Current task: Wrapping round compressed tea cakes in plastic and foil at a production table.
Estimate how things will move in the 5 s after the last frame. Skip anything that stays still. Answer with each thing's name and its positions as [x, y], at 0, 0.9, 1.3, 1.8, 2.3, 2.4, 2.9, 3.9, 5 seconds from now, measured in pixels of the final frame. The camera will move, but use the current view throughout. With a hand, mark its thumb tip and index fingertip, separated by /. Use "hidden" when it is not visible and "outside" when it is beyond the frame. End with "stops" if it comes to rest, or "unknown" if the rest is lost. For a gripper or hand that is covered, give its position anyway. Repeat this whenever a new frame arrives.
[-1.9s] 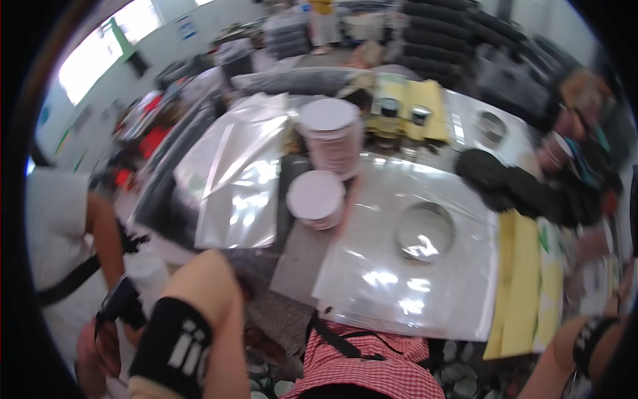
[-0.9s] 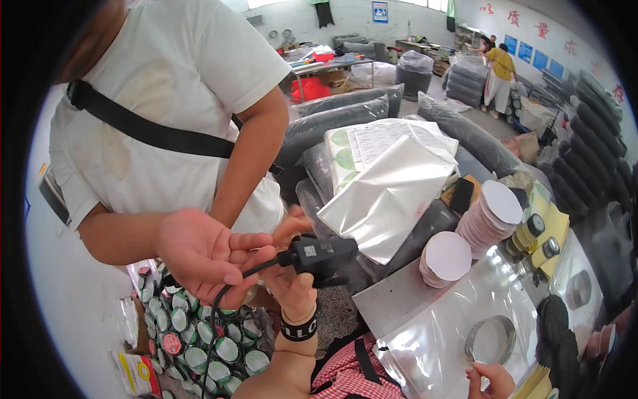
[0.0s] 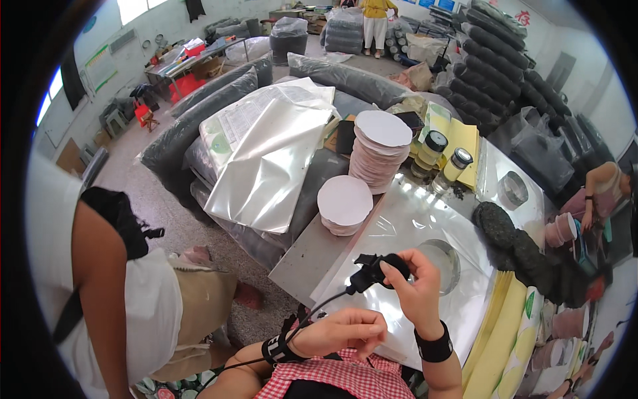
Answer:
black wrist camera with strap and cable: [377, 270] [406, 216] [365, 221] [368, 293] [346, 314] [334, 320] [349, 314] [371, 310] [348, 289]
left hand: [372, 311]/[383, 330] [416, 198]/[419, 208] [370, 208]/[374, 210] [377, 278]/[391, 264] [390, 274]/[380, 234] [390, 279]/[396, 252] [396, 238]/[407, 237] [437, 236]/[440, 233] [442, 241]/[443, 238]
right hand: [383, 268]/[389, 264] [409, 220]/[422, 204] [370, 222]/[380, 214] [371, 309]/[378, 300] [343, 327]/[347, 319] [337, 328]/[340, 321] [342, 316]/[345, 309] [364, 312]/[367, 308] [350, 291]/[355, 277]

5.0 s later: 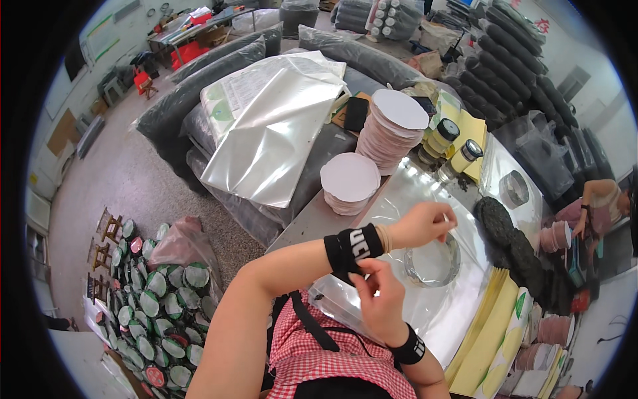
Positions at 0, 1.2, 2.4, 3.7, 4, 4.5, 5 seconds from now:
black wrist camera with strap and cable: [353, 273] [368, 292] [353, 307] hidden hidden hidden hidden
black wrist camera with strap and cable: hidden hidden hidden outside outside outside [461, 343]
left hand: [450, 231]/[451, 229] [470, 379]/[478, 376] outside [457, 379]/[472, 373] outside outside [458, 339]/[476, 333]
right hand: [356, 276]/[362, 261] [390, 306]/[400, 293] [355, 320]/[352, 293] outside outside outside [472, 349]/[483, 332]

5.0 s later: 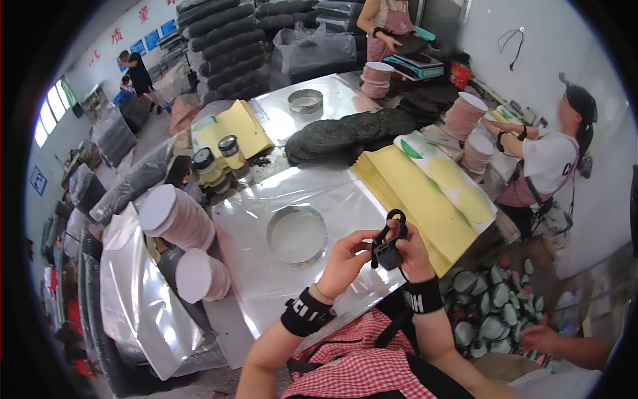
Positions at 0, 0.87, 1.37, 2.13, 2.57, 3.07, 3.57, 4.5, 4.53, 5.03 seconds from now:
black wrist camera with strap and cable: [388, 249] [369, 303] [383, 295] [390, 305] [407, 320] [390, 329] [391, 310] [417, 310] stops
left hand: [374, 257]/[382, 233] [350, 302]/[356, 290] [367, 305]/[371, 297] [375, 322]/[375, 313] [383, 307]/[384, 298] [392, 308]/[398, 294] [378, 306]/[383, 292] [377, 302]/[374, 274] [380, 303]/[378, 277] [380, 291]/[377, 270]
right hand: [396, 244]/[389, 222] [375, 290]/[356, 264] [360, 291]/[340, 263] [318, 264]/[332, 211] [311, 297]/[304, 291] [285, 310]/[284, 310] [301, 266]/[303, 265] [336, 222]/[334, 230] [339, 217]/[338, 224] [338, 212]/[334, 216]

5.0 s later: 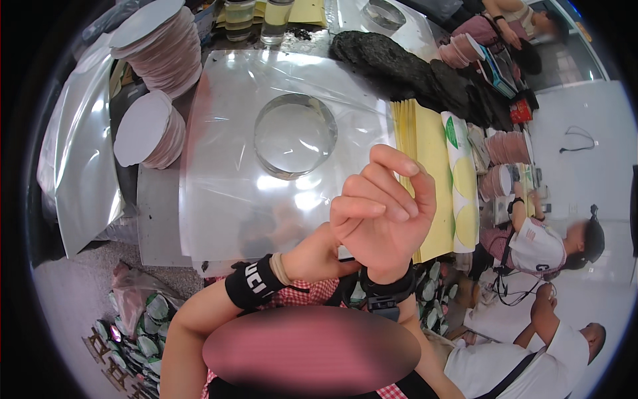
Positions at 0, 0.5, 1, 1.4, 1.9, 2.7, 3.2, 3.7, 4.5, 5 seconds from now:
black wrist camera with strap and cable: [384, 305] [379, 234] [390, 211] [399, 193] [409, 170] [394, 178] [447, 191] [442, 190] [434, 177] [427, 178]
left hand: [363, 266]/[375, 241] [334, 200]/[333, 191] [417, 196]/[416, 191] [417, 194]/[413, 192] [424, 208]/[414, 200] [419, 223]/[404, 222] [420, 211]/[422, 192] [419, 210]/[403, 203] [403, 203]/[394, 197] [388, 202]/[380, 201]
right hand: [417, 166]/[417, 170] [384, 115]/[387, 122] [374, 116]/[376, 113] [363, 124]/[363, 123] [385, 81]/[382, 85] [389, 71]/[385, 73] [465, 71]/[464, 66] [459, 88]/[460, 85] [442, 107]/[446, 106] [434, 111]/[439, 117]

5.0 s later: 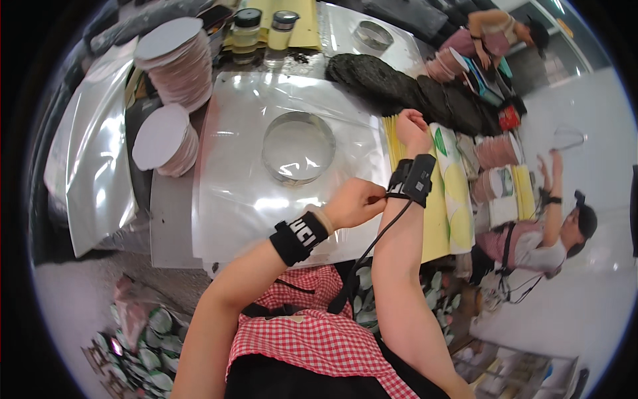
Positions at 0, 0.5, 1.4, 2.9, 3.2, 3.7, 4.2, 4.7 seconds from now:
black wrist camera with strap and cable: [417, 179] [368, 175] [393, 189] [375, 197] [371, 199] hidden hidden hidden
left hand: [383, 202]/[376, 202] [384, 215]/[391, 212] [388, 202]/[389, 182] [367, 208]/[378, 181] [368, 210]/[374, 190] [236, 129]/[247, 118] unknown
right hand: [420, 121]/[425, 126] [395, 128]/[396, 133] [363, 97]/[361, 99] [391, 90]/[389, 87] [391, 91]/[391, 89] [460, 112]/[453, 109] [505, 46]/[498, 45] [442, 32]/[438, 34]

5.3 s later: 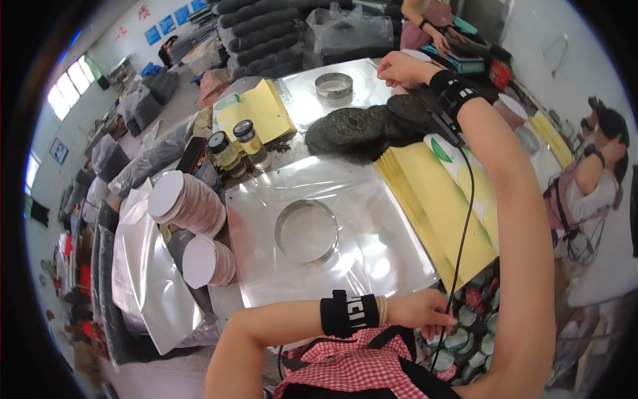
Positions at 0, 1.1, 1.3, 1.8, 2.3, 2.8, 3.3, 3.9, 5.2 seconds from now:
round dark tea cake: [358, 130] [358, 130] [358, 130] [358, 130] [358, 130] [358, 130] [358, 130] [360, 139] [398, 215]
left hand: [456, 320]/[443, 333] [286, 377]/[286, 371] outside [289, 397]/[291, 393] [247, 370]/[257, 366] [216, 118]/[216, 118] [282, 279]/[259, 255] [221, 269]/[207, 259] [221, 265]/[214, 255]
right hand: [375, 75]/[378, 80] outside [452, 385]/[448, 392] [485, 361]/[479, 366] [448, 311]/[457, 318] [340, 68]/[341, 74] [319, 120]/[322, 120] [373, 120]/[371, 115] [438, 229]/[428, 222]

